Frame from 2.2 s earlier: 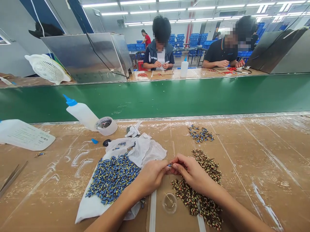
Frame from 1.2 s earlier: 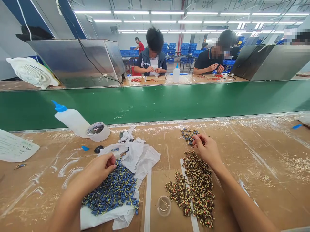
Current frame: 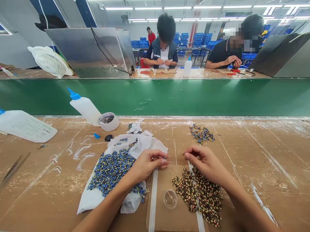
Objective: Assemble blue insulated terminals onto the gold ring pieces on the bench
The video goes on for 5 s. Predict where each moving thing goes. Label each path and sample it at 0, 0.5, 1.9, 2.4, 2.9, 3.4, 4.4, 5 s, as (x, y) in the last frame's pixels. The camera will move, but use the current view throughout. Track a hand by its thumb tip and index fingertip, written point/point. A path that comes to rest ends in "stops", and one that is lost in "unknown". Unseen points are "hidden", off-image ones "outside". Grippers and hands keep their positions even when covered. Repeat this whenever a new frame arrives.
thin wooden glue pick: (170, 197) hidden (175, 184) (176, 165) (175, 167) (173, 168) (170, 197) (170, 197)
blue insulated terminal: (167, 161) (166, 164) (170, 169) (172, 171) (173, 170) (173, 171) (169, 169) (169, 169)
left hand: (168, 162)/(170, 159) (167, 165)/(170, 164) (172, 171)/(172, 170) (176, 176)/(173, 174) (176, 175)/(173, 174) (176, 176)/(174, 174) (171, 170)/(171, 169) (173, 172)/(169, 170)
right hand: (186, 155)/(185, 160) (166, 195)/(167, 194) (175, 177)/(177, 181) (179, 161)/(180, 164) (178, 162)/(179, 167) (177, 165)/(177, 169) (173, 190)/(170, 188) (193, 150)/(192, 151)

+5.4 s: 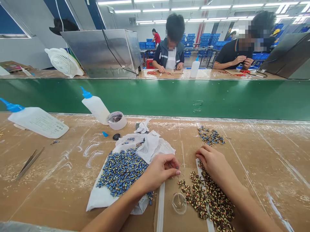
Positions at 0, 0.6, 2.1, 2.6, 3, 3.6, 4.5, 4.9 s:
blue insulated terminal: (179, 170) (177, 167) (177, 164) (177, 161) (177, 162) (175, 166) (179, 163) (178, 162)
left hand: (182, 174)/(180, 172) (178, 169)/(177, 168) (179, 166)/(179, 168) (177, 164)/(180, 167) (174, 164)/(174, 168) (170, 167)/(174, 171) (176, 165)/(176, 172) (176, 163)/(174, 172)
right hand: (199, 153)/(197, 157) (202, 151)/(197, 152) (179, 160)/(177, 161) (181, 160)/(175, 162) (179, 161)/(176, 165) (180, 166)/(180, 171) (183, 161)/(183, 166) (181, 162)/(180, 165)

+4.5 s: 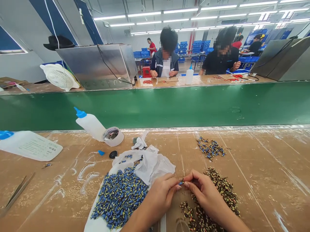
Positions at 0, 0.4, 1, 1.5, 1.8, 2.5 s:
blue insulated terminal: (181, 184) (180, 183) (180, 184) (183, 193) hidden hidden
gold ring piece: (183, 182) (182, 181) (181, 182) (185, 191) hidden hidden
left hand: (179, 186)/(179, 195) (178, 184)/(177, 195) (176, 190)/(179, 197) (181, 195)/(180, 210) unknown
right hand: (185, 182)/(185, 187) (183, 182)/(182, 185) (185, 185)/(185, 192) (190, 195)/(190, 205) unknown

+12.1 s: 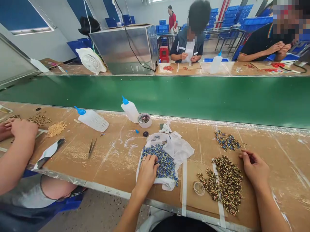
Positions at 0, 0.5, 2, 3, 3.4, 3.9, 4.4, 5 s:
thin wooden glue pick: (199, 187) (199, 187) (199, 182) (202, 185) (202, 182) (222, 179) (221, 181) (218, 182)
blue insulated terminal: hidden (156, 161) (186, 167) (190, 173) (195, 175) (209, 184) (214, 188) (213, 188)
left hand: (156, 164)/(159, 163) (156, 161)/(156, 162) (186, 169)/(189, 166) (192, 174)/(190, 172) (197, 176)/(197, 175) (212, 187)/(212, 184) (219, 192)/(222, 193) (219, 193)/(221, 192)
right hand: (243, 154)/(243, 151) (242, 154)/(241, 150) (201, 181)/(200, 182) (208, 185)/(205, 188) (208, 183)/(206, 186) (233, 175)/(228, 175) (230, 176)/(227, 175) (225, 179)/(223, 177)

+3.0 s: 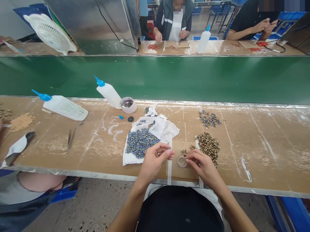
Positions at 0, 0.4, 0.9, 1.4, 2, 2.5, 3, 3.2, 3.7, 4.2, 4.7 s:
thin wooden glue pick: (184, 160) (184, 157) (198, 151) (196, 153) (194, 154) (194, 157) (183, 159) hidden hidden hidden hidden
blue insulated terminal: (171, 151) (176, 152) (187, 157) (190, 159) (190, 160) (190, 160) (163, 150) (159, 145) (169, 134) (176, 125) (177, 126)
left hand: (173, 151)/(172, 149) (178, 152)/(178, 151) (189, 159)/(190, 157) (194, 162)/(196, 162) (194, 163)/(196, 162) (193, 163)/(196, 162) (163, 152)/(164, 150) (160, 146)/(159, 145) unknown
right hand: (188, 159)/(186, 162) (188, 157)/(186, 160) (206, 146)/(203, 146) (204, 147)/(202, 147) (200, 151)/(199, 149) (200, 159)/(199, 157) (188, 161)/(184, 162) (185, 163)/(182, 155) (209, 121)/(207, 120) (212, 119)/(211, 122) (201, 128)/(200, 127)

